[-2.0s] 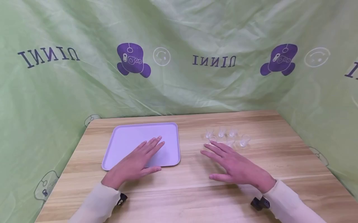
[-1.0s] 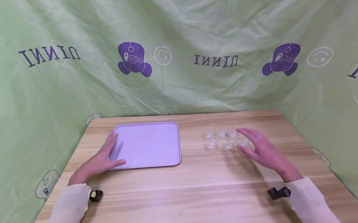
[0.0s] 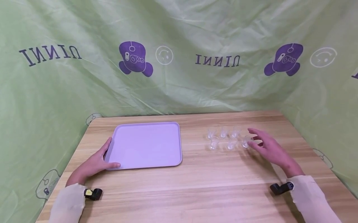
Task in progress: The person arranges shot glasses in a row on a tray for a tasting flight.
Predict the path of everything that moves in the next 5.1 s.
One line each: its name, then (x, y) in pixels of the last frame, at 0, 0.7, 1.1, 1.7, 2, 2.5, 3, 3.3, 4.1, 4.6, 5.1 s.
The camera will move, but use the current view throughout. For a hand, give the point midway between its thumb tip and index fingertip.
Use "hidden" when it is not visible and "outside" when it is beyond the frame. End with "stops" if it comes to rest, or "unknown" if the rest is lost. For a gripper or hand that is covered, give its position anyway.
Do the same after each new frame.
clear shot glass: (247, 142) (247, 142) (246, 142) (247, 141) (247, 141) (249, 138) (237, 129) (218, 128) (176, 135) (160, 136) (145, 135)
right hand: (249, 136) (247, 137) (247, 139) (248, 142) (248, 141) (249, 137) (237, 128) (217, 128) (175, 136) (157, 137) (143, 135)

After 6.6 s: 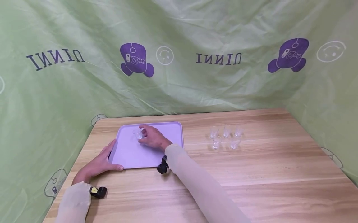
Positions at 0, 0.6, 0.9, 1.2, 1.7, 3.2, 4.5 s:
right hand: (137, 134) (147, 134) (162, 138) (179, 140) (215, 137) (238, 142) (234, 144)

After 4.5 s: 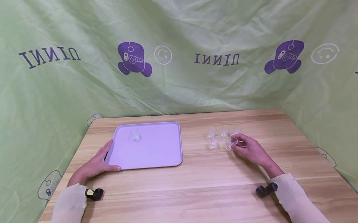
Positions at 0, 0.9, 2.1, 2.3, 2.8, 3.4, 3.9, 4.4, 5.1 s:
clear shot glass: (233, 143) (234, 142) (191, 139) (185, 138) (170, 136) (159, 132) (154, 132) (151, 132) (149, 130)
right hand: (232, 144) (234, 141) (189, 140) (182, 139) (169, 137) (157, 132) (152, 132) (149, 129) (148, 131)

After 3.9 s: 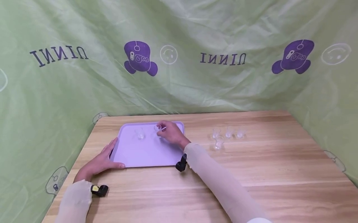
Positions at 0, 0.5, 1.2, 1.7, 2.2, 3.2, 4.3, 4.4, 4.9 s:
right hand: (156, 131) (154, 129) (153, 130) (154, 131) (162, 131) (211, 139) (220, 141) stops

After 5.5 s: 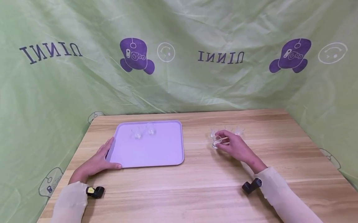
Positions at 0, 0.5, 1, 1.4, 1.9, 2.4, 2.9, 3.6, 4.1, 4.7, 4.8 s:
clear shot glass: (216, 142) (216, 142) (216, 142) (214, 142) (202, 142) (183, 138) (172, 132) (165, 130) stops
right hand: (216, 142) (216, 142) (216, 142) (213, 143) (200, 142) (182, 138) (170, 133) (163, 129) stops

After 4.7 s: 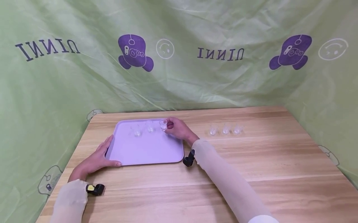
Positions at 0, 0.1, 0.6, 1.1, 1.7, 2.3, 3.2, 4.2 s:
right hand: (164, 128) (165, 128) (177, 130) (202, 128) (209, 126) (210, 126) (211, 130) (207, 129)

